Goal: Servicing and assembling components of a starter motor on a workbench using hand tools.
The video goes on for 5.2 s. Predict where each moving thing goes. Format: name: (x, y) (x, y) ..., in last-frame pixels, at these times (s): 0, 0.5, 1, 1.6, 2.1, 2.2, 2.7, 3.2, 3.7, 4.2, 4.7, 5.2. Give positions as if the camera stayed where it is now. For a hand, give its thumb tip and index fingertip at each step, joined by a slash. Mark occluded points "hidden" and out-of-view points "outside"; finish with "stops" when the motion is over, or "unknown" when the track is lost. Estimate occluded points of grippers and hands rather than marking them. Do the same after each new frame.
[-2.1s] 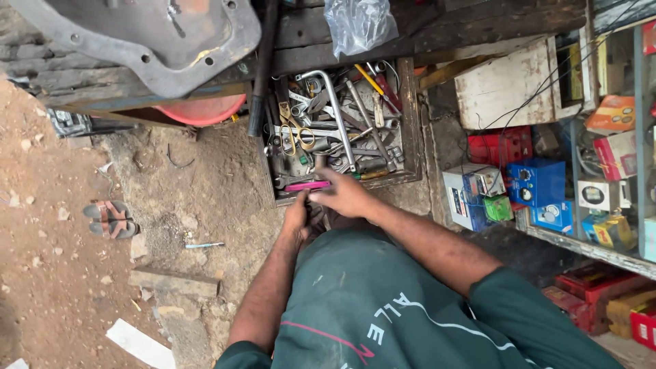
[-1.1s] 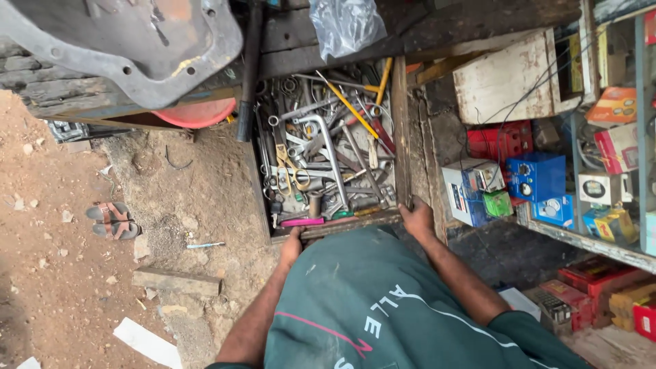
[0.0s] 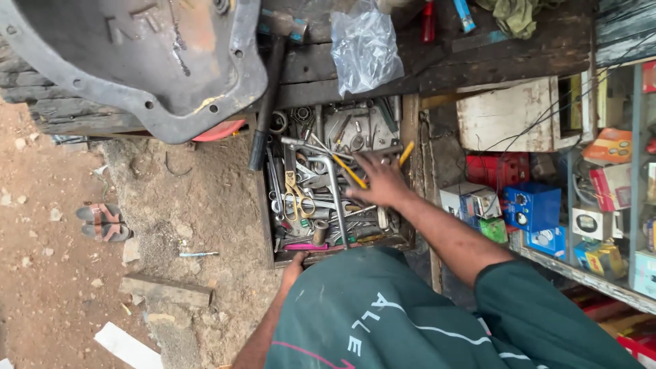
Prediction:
silver L-shaped wrench: (336, 197) (336, 197) (336, 197) (336, 197) (336, 197) (336, 197) (336, 197) (336, 197) (336, 197) (336, 197) (336, 197) (311, 226)
left hand: (314, 265)/(310, 253) (304, 250)/(312, 253) (305, 250)/(314, 254) (298, 243)/(307, 243) (305, 244)/(313, 244) (307, 244)/(312, 243) (315, 241)/(313, 233) (312, 243)/(309, 235) (309, 245)/(305, 236) (309, 246)/(308, 238) (307, 242)/(308, 235) (308, 244)/(313, 239)
right hand: (347, 191)/(355, 153) (379, 119)/(382, 112) (363, 122)/(366, 111) (298, 145)/(299, 131) (286, 158)/(288, 127) (274, 157)/(275, 130) (280, 165)/(275, 142) (327, 137)/(322, 125) (275, 171)/(270, 158) (297, 160)/(303, 144) (331, 146)/(335, 133) (285, 179)/(288, 156)

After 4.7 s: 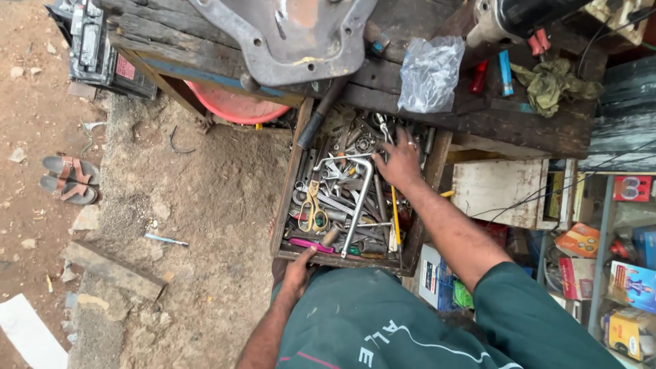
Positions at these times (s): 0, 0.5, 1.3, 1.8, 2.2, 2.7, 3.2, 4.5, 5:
wooden tool drawer: (359, 190) (363, 187) (360, 188) (361, 190) (361, 187) (359, 193) (364, 187) (376, 190) (361, 192)
left hand: (313, 250)/(312, 245) (312, 253)/(316, 252) (314, 252)/(317, 254) (315, 253)/(317, 256) (315, 251)/(317, 255) (311, 257)/(314, 257) (313, 250)/(316, 248) (324, 238)/(330, 240) (320, 242)/(323, 243)
right hand: (373, 158)/(379, 148) (324, 173)/(329, 155) (360, 164)/(347, 149) (373, 162)/(375, 148) (377, 152)/(381, 136) (345, 173)/(357, 139) (420, 256)/(445, 239) (428, 258)/(425, 258) (436, 152)/(439, 149)

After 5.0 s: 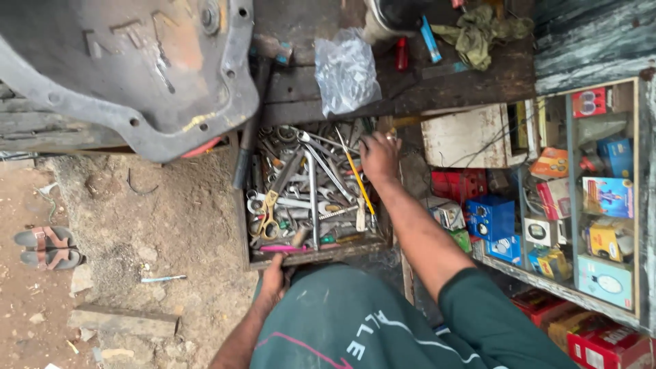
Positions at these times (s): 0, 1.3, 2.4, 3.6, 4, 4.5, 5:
wooden tool drawer: (312, 191) (317, 178) (319, 184) (348, 124) (463, 72) hidden hidden
small metal nut: hidden hidden hidden hidden (523, 39) outside outside
left hand: (283, 252)/(288, 250) (291, 218)/(297, 217) (312, 230)/(320, 231) (325, 146)/(326, 148) outside outside (404, 39)/(408, 25)
right hand: (362, 143)/(364, 138) (411, 204)/(412, 198) (356, 183)/(356, 173) (443, 79)/(443, 81) (553, 32)/(558, 25) outside outside

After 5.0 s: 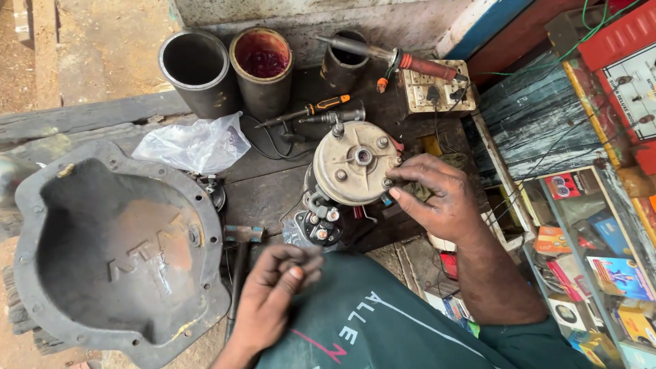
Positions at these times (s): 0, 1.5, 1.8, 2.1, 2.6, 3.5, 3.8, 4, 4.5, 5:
starter motor: (351, 174) (351, 174) (351, 174) (351, 174) (351, 174) (349, 182) (333, 186) (335, 184) (347, 181) (362, 182)
long ring spanner: (366, 213) (366, 213) (366, 213) (366, 213) (366, 213) (366, 213) (362, 221) (363, 216) (445, 186) (447, 145)
small metal nut: (388, 182) (381, 187) (378, 186) (381, 184) (381, 185) (392, 200) stops
left hand: (294, 271)/(298, 254) (321, 265)/(320, 243) (324, 266)/(322, 245) (324, 265)/(323, 245) (326, 247)/(320, 231) (361, 150)/(340, 120) (344, 150)/(349, 133) (352, 146)/(334, 129) (355, 148)/(335, 133) (352, 146)/(344, 132)
right hand: (393, 193)/(392, 175) (391, 194)/(389, 177) (391, 189)/(385, 176) (383, 189)/(392, 178) (380, 193)/(394, 178) (388, 198)/(389, 194) (360, 227)/(365, 214) (362, 224)/(362, 210) (446, 213)/(447, 192) (464, 158)/(449, 139)

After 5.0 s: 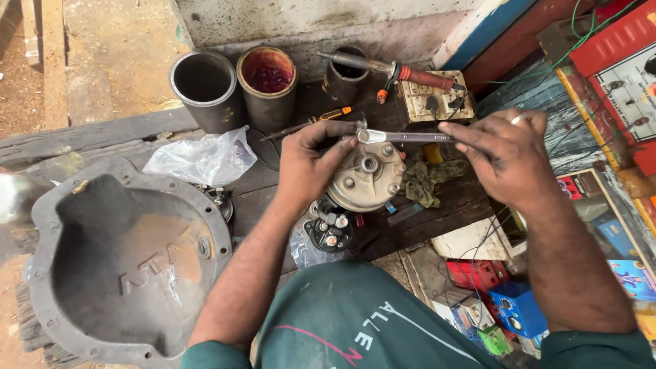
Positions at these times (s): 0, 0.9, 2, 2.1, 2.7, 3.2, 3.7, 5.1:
starter motor: (361, 182) (363, 180) (363, 184) (363, 185) (355, 179) (342, 174) (338, 179) (354, 171)
long ring spanner: (441, 137) (419, 141) (413, 114) (414, 109) (330, 150) (273, 142) (286, 153) (280, 141)
left hand: (352, 141)/(344, 128) (351, 150)/(353, 129) (363, 157)/(350, 134) (355, 145)/(346, 130) (361, 244)/(316, 161) (342, 218)/(298, 166) (357, 237)/(371, 224) (371, 244)/(371, 219)
right hand: (457, 149)/(442, 131) (448, 154)/(437, 149) (439, 118)/(435, 113) (441, 114)/(436, 110) (359, 151)/(347, 128) (346, 153)/(337, 128) (363, 152)/(351, 127) (365, 150)/(358, 127)

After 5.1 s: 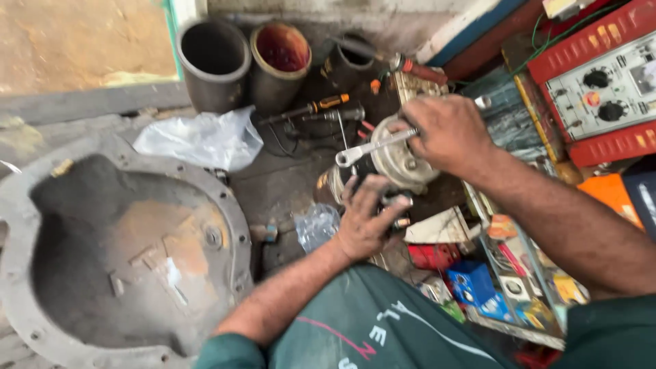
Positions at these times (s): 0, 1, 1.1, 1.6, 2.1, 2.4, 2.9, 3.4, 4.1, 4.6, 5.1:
starter motor: (387, 166) (415, 165) (419, 165) (430, 161) (429, 163) (433, 166) (439, 169) (431, 180) (439, 175) (438, 170) (434, 162)
long ring spanner: (412, 132) (536, 129) (561, 122) (440, 159) (450, 169) (450, 169) (450, 169) (450, 169) (450, 169) (450, 169) (403, 156)
blue tubular socket spanner: (403, 199) (403, 199) (403, 199) (403, 199) (408, 203) (575, 112) (540, 83) (588, 158) (588, 106) (404, 144) (368, 199)
left hand: (403, 237)/(414, 212) (415, 207)/(399, 175) (413, 166)/(396, 138) (407, 139)/(405, 127) (407, 144)/(397, 142) (433, 162)/(396, 122) (453, 197)/(399, 126) (447, 198)/(406, 133) (450, 192)/(411, 129) (418, 148)/(419, 137) (416, 144)/(410, 133)
right hand: (414, 145)/(411, 123) (453, 142)/(459, 130) (485, 145)/(483, 140) (383, 180)/(383, 173) (375, 181)/(373, 175) (529, 113)/(524, 107) (490, 72)/(485, 64) (492, 161)/(523, 132) (524, 119)/(544, 97) (407, 156)/(407, 141) (371, 168)/(379, 160)

